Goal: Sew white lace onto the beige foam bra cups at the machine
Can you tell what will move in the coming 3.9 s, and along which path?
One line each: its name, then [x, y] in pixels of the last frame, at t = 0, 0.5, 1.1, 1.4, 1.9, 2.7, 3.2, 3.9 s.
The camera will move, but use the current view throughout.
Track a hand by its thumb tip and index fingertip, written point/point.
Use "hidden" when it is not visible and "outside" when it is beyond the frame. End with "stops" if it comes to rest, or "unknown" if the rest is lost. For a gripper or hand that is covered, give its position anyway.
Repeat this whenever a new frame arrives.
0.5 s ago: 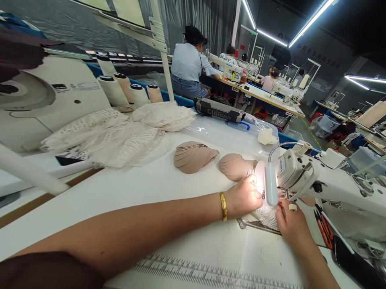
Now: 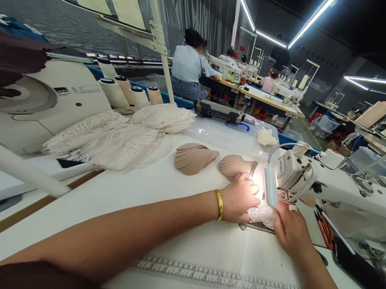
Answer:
beige bra cup with white lace: [261, 205] [257, 200] [257, 199] [258, 198] [259, 197] [259, 197] [258, 192] [258, 181]
left hand: [253, 213]/[254, 207] [245, 225]/[246, 213] unknown
right hand: [278, 215]/[270, 203] [280, 211]/[267, 208] [278, 213]/[264, 199] [277, 214]/[264, 202] [278, 211]/[266, 200] [280, 208]/[275, 201] [275, 222]/[264, 222] [273, 212]/[265, 211]

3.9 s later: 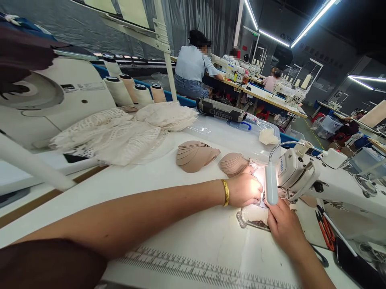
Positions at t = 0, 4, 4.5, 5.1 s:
white lace panel: hidden [140, 142] [184, 269] [179, 243]
black thread snips: [321, 258] [321, 258] [321, 258] [313, 244]
left hand: [257, 195]/[253, 199] [139, 131]/[135, 131] [198, 285]/[211, 258] [205, 235]/[223, 223]

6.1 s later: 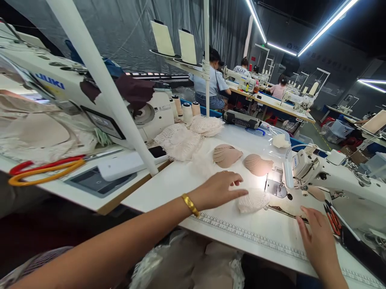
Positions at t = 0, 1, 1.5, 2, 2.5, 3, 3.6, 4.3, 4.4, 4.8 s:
white lace panel: [252, 201] [250, 219] [262, 217] [262, 218] [248, 218] [246, 217] [252, 221] [264, 203] stops
thin beige cup lining piece: hidden hidden hidden hidden [226, 156] [238, 154] [250, 209] hidden hidden hidden
left hand: [243, 187]/[239, 183] [238, 202]/[255, 192] [250, 207]/[252, 201] [248, 213]/[249, 202] [225, 146]/[227, 145] [232, 150]/[232, 149] [262, 210]/[263, 200] [259, 199]/[258, 203] stops
right hand: [299, 220]/[299, 210] [248, 224]/[253, 208] [273, 201]/[271, 208] [283, 204]/[278, 207] [268, 201]/[267, 199] [270, 198]/[267, 199] [272, 203]/[273, 196] [275, 202]/[269, 205] [278, 201]/[270, 202] [279, 205]/[269, 202]

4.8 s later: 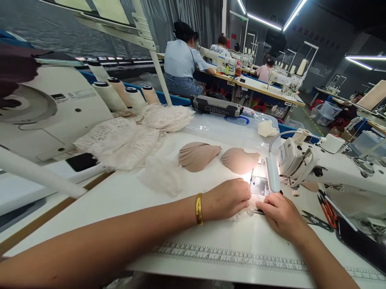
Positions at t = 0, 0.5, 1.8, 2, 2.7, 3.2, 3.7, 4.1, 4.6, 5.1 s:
white lace panel: [248, 210] [251, 205] [253, 207] [257, 203] [262, 199] [263, 196] [262, 186] [255, 197] [239, 223] [245, 232]
thin beige cup lining piece: hidden hidden hidden hidden hidden hidden hidden hidden [237, 219] [248, 238]
left hand: [247, 202]/[242, 206] [251, 198]/[248, 202] [252, 203]/[250, 206] [257, 199]/[252, 202] [262, 194]/[257, 198] [262, 194]/[258, 197] [260, 191]/[256, 194] [254, 191]/[259, 193] [225, 237]/[241, 231] [239, 234]/[242, 218]
right hand: [268, 207]/[256, 205] [271, 203]/[262, 201] [270, 210]/[260, 206] [272, 205]/[263, 202] [273, 200]/[267, 200] [274, 199]/[266, 196] [275, 199]/[267, 197] [269, 199]/[265, 196] [254, 236]/[264, 206] [268, 234]/[278, 211]

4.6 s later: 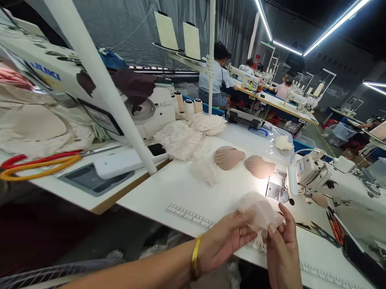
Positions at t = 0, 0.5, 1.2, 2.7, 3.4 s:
white lace panel: [261, 214] [264, 222] [269, 235] [274, 243] [274, 222]
thin beige cup lining piece: [259, 210] [267, 228] [267, 234] hidden hidden
left hand: [255, 218]/[262, 221] [265, 218]/[264, 210] [267, 210]/[275, 219] [269, 243]/[264, 242] [264, 214]/[264, 216]
right hand: [273, 225]/[279, 207] [282, 228]/[290, 215] [284, 229]/[287, 208] [282, 218]/[276, 217] [289, 208]/[278, 203]

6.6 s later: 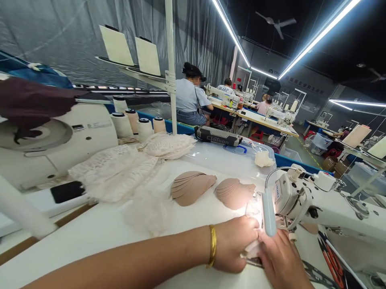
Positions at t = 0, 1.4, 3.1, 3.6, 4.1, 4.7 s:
white lace panel: [256, 232] [262, 228] [257, 205] [254, 212] stops
white lace panel: [149, 214] [149, 214] [149, 214] [149, 214] [147, 234] outside
left hand: [247, 262]/[251, 249] [255, 234]/[259, 239] [253, 229]/[253, 235] outside/[227, 276] [142, 231]/[156, 231] [209, 270]/[223, 243]
right hand: [266, 251]/[259, 240] [284, 241]/[272, 228] [278, 244]/[265, 238] [276, 247]/[267, 239] unknown

